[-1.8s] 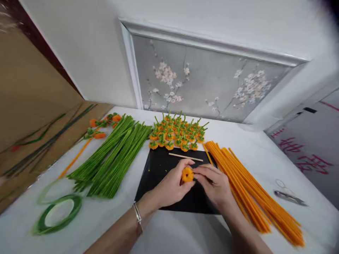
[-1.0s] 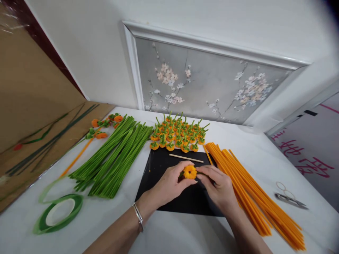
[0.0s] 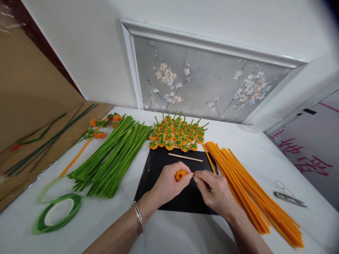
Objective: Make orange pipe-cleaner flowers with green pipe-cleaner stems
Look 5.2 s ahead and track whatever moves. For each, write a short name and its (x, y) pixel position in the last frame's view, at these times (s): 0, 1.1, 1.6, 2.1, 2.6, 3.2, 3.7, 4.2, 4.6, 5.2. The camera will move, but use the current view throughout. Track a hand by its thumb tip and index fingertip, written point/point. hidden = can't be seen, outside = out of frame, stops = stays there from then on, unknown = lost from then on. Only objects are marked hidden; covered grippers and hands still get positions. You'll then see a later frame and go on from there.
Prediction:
orange pipe-cleaner flower with green stem: (181, 175) (191, 176) (188, 176) (188, 173) (185, 175) (187, 171) (188, 173) (190, 177) (188, 173) (182, 163)
left hand: (190, 174)/(190, 177) (195, 183)/(199, 170) (198, 185)/(198, 174) (194, 177)/(197, 169) (194, 181)/(197, 176) (193, 179)/(197, 167) (195, 183)/(197, 167) (196, 186)/(198, 175) (192, 178)/(195, 170) (186, 161)/(189, 164)
right hand: (197, 179)/(192, 181) (200, 177)/(196, 185) (198, 178)/(192, 185) (199, 177)/(195, 187) (199, 178)/(191, 184) (200, 176)/(194, 176) (201, 176)/(197, 174) (203, 175)/(200, 174) (205, 175)/(202, 175) (197, 176)/(194, 168)

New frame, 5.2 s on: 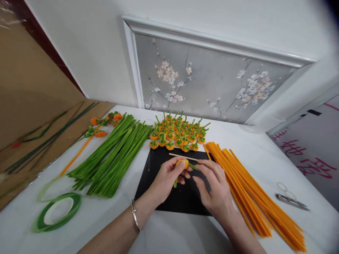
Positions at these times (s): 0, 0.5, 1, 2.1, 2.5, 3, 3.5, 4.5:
orange pipe-cleaner flower with green stem: (183, 164) (184, 164) (190, 164) (188, 170) (190, 173) (191, 174) (190, 171) (185, 169)
left hand: (187, 161)/(190, 165) (182, 158)/(186, 166) (191, 173)/(192, 157) (193, 178)/(197, 168) (194, 168)/(195, 169) (198, 177)/(200, 171) (198, 177)/(199, 171) (189, 173)/(191, 170)
right hand: (198, 177)/(195, 169) (187, 177)/(180, 176) (199, 176)/(190, 175) (197, 179)/(190, 177) (201, 178)/(195, 178) (201, 176)/(195, 179) (202, 175)/(196, 179) (193, 176)/(188, 176)

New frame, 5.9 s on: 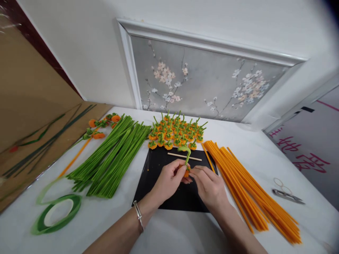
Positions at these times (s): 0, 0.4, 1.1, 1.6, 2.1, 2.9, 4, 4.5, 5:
orange pipe-cleaner flower with green stem: (186, 172) (187, 170) (182, 186) (183, 176) (188, 173) (186, 173) (185, 169) (186, 168) (195, 174)
left hand: (188, 166)/(190, 170) (186, 167)/(189, 169) (190, 175)/(188, 186) (184, 185)/(194, 175) (186, 182)/(196, 165) (188, 165)/(195, 165) (189, 173)/(194, 168) (187, 172)/(196, 164) (187, 182)/(207, 175)
right hand: (196, 173)/(188, 173) (192, 176)/(185, 177) (192, 183)/(185, 188) (193, 183)/(184, 183) (189, 179)/(188, 182) (193, 177)/(189, 178) (191, 173)/(190, 178) (192, 172)/(192, 178) (196, 170)/(198, 180)

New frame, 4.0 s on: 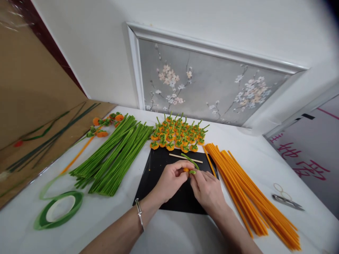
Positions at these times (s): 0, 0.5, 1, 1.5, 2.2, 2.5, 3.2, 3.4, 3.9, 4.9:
orange pipe-cleaner flower with green stem: (187, 170) (188, 169) (197, 175) (199, 178) (195, 175) (196, 173) (191, 169) (192, 166) (190, 168) (193, 169)
left hand: (191, 174)/(196, 169) (189, 173)/(198, 165) (189, 183)/(209, 176) (201, 188)/(204, 169) (190, 180)/(200, 173) (190, 178)/(201, 171) (195, 176)/(197, 165) (197, 173)/(195, 160) (193, 164)/(192, 169) (198, 170)/(195, 174)
right hand: (193, 174)/(192, 179) (194, 173)/(193, 180) (198, 171)/(200, 181) (198, 178)/(196, 186) (197, 179)/(193, 173) (197, 176)/(195, 170) (202, 172)/(197, 164) (201, 171)/(197, 170) (200, 172)/(191, 167) (199, 175)/(194, 168)

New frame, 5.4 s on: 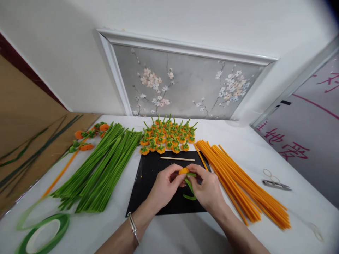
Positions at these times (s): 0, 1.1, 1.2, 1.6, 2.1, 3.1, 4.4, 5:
left hand: (188, 174)/(188, 176) (184, 171)/(183, 163) (184, 170)/(183, 164) (185, 176)/(187, 174) (185, 176)/(183, 170) (184, 175)/(188, 173) (185, 172)/(183, 172) (182, 176)/(185, 170)
right hand: (191, 175)/(185, 171) (192, 175)/(187, 169) (189, 175)/(187, 171) (193, 173)/(186, 173) (193, 170)/(193, 166) (191, 172)/(188, 166) (188, 174)/(184, 170) (187, 176)/(181, 168)

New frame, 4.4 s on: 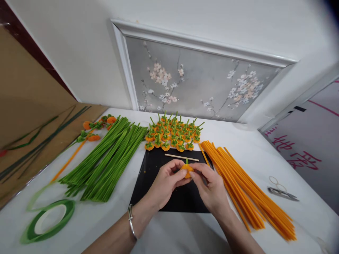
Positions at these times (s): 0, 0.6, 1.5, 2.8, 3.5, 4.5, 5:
left hand: (190, 170)/(188, 170) (186, 174)/(189, 168) (190, 178)/(192, 168) (191, 175)/(188, 166) (188, 174)/(189, 173) (193, 183)/(192, 170) (192, 182)/(191, 169)
right hand: (192, 172)/(188, 168) (191, 175)/(185, 165) (193, 173)/(190, 165) (197, 174)/(188, 166) (196, 175)/(192, 163) (195, 177)/(191, 171) (196, 181)/(191, 164)

